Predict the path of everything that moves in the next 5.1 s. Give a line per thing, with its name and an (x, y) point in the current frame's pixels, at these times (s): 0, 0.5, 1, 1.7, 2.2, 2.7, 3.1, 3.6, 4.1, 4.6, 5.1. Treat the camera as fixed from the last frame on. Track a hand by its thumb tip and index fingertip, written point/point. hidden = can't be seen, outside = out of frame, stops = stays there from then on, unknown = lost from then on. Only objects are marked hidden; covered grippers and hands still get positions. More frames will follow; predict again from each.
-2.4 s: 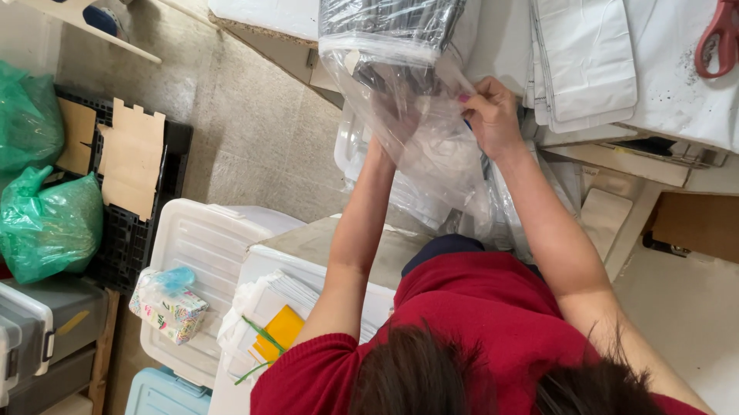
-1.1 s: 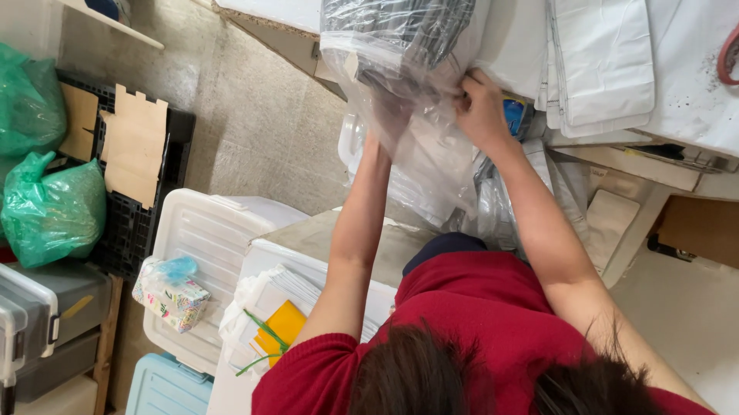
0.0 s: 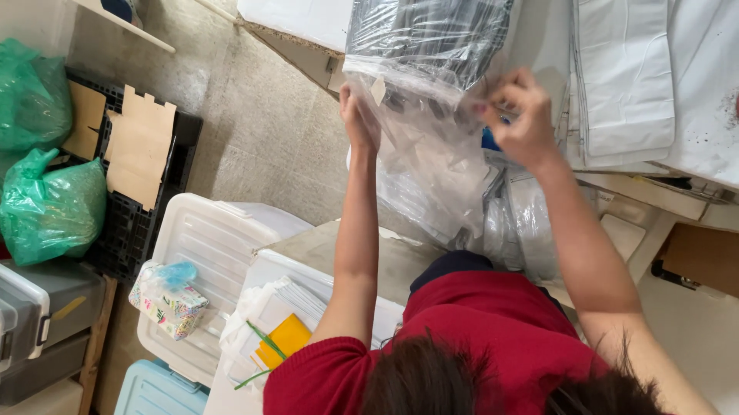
clear plastic bag: (421, 144) (520, 156) (574, 123) (666, 65) stops
plastic-wrapped bundle of gray pouches: (430, 40) (420, 53) (424, 67) (472, 74) (469, 60) (480, 76) (482, 74) (480, 72) (489, 70) (487, 76) (483, 66)
left hand: (364, 93)/(356, 81) (377, 134)/(369, 123) (363, 87)/(372, 94) (434, 139)/(434, 144) (474, 125)/(473, 128) (436, 140)/(437, 150) (431, 150)/(432, 159) (433, 148)/(431, 161) (433, 148)/(427, 164) (481, 129)/(478, 133) (477, 122)/(482, 129)
right hand: (483, 109)/(488, 112) (655, 122)/(637, 89) unknown

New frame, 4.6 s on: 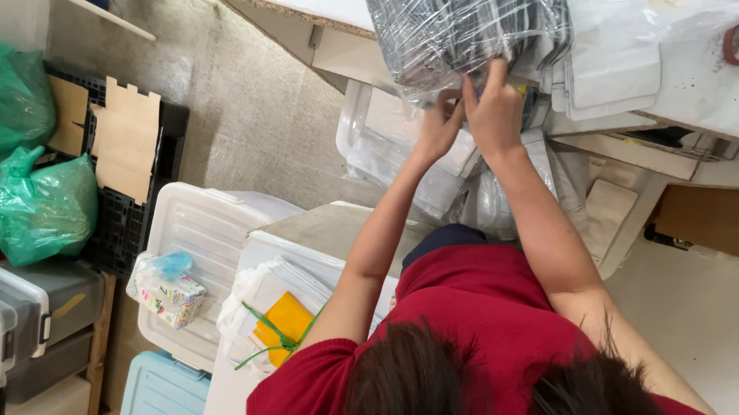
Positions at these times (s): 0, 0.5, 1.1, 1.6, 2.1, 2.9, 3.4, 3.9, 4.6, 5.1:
plastic-wrapped bundle of gray pouches: (468, 37) (465, 28) (463, 33) (463, 25) (460, 26) (436, 29) (434, 48) (436, 56) (464, 49) (461, 29)
left hand: (464, 94)/(462, 100) (461, 88)/(467, 95) (467, 99)/(473, 102) (490, 72)/(494, 90) (491, 80)/(496, 94) (466, 93)/(467, 87) (449, 98)/(451, 96) (382, 88)/(386, 96) (421, 115)/(388, 100) (459, 99)/(451, 101)
right hand: (470, 72)/(484, 75) (477, 83)/(474, 80) (467, 82)/(470, 83) (498, 66)/(507, 76) (495, 64)/(494, 69) (489, 61)/(531, 49) (485, 99)/(502, 111) (470, 110)/(467, 107) (438, 145)/(455, 145) (459, 66)/(464, 72)

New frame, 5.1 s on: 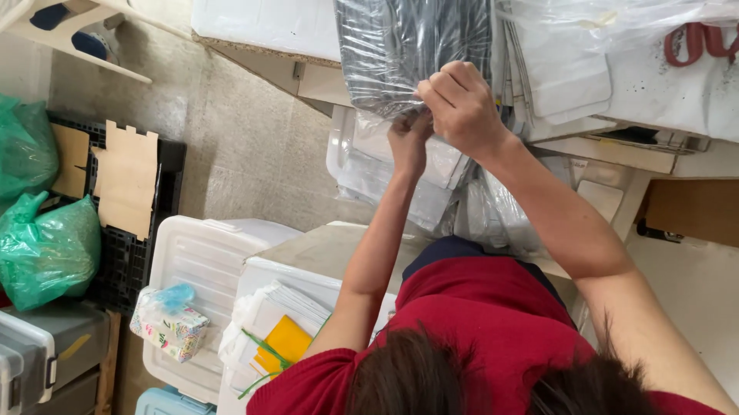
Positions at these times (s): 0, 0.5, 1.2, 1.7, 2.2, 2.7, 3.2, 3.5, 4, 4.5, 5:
clear plastic bag: (595, 23) (595, 23) (595, 23) (595, 23) (581, 38) (514, 134) (470, 194) (416, 180) (363, 95) (403, 120) (413, 121)
plastic-wrapped bundle of gray pouches: (413, 52) (390, 43) (401, 31) (396, 25) (386, 77) (386, 77) (386, 77) (386, 77) (386, 77) (406, 75) (416, 63)
left hand: (429, 114)/(423, 116) (388, 107)/(385, 99) (404, 110)/(408, 100) (408, 107)/(403, 111) (495, 171)/(451, 156) (462, 152)/(478, 148) (388, 218)/(409, 182) (345, 180)/(346, 169) unknown
right hand: (416, 85)/(421, 90) (375, 84)/(380, 92) (407, 93)/(406, 103) (429, 91)/(426, 79) (604, 63)/(575, 56) (555, 172)/(543, 74) (503, 156)/(513, 178) (474, 156)/(476, 161) (442, 63)/(428, 55) (489, 111)/(483, 81) (497, 127)/(488, 123)

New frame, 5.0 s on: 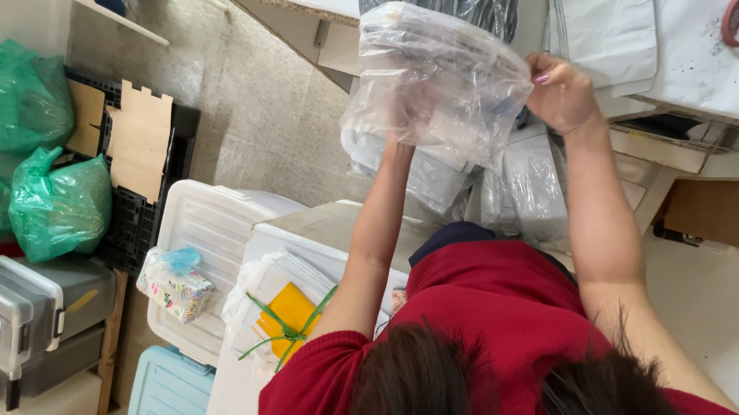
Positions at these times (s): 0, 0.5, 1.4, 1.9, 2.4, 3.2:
clear plastic bag: (436, 86) (436, 93) (449, 99) (472, 83) (474, 71) (491, 85)
plastic-wrapped bundle of gray pouches: (445, 25) (438, 28) (447, 31) (453, 20) (429, 16) (429, 16)
left hand: (419, 101)/(415, 105) (414, 77)/(437, 68) (429, 79)/(434, 91) (416, 81)/(421, 75) (396, 75)/(376, 35) (393, 57)/(409, 66)
right hand: (531, 85)/(521, 80) (498, 84)/(503, 77) (542, 83)/(536, 79) (542, 23)/(547, 25) outside/(545, 4) unknown

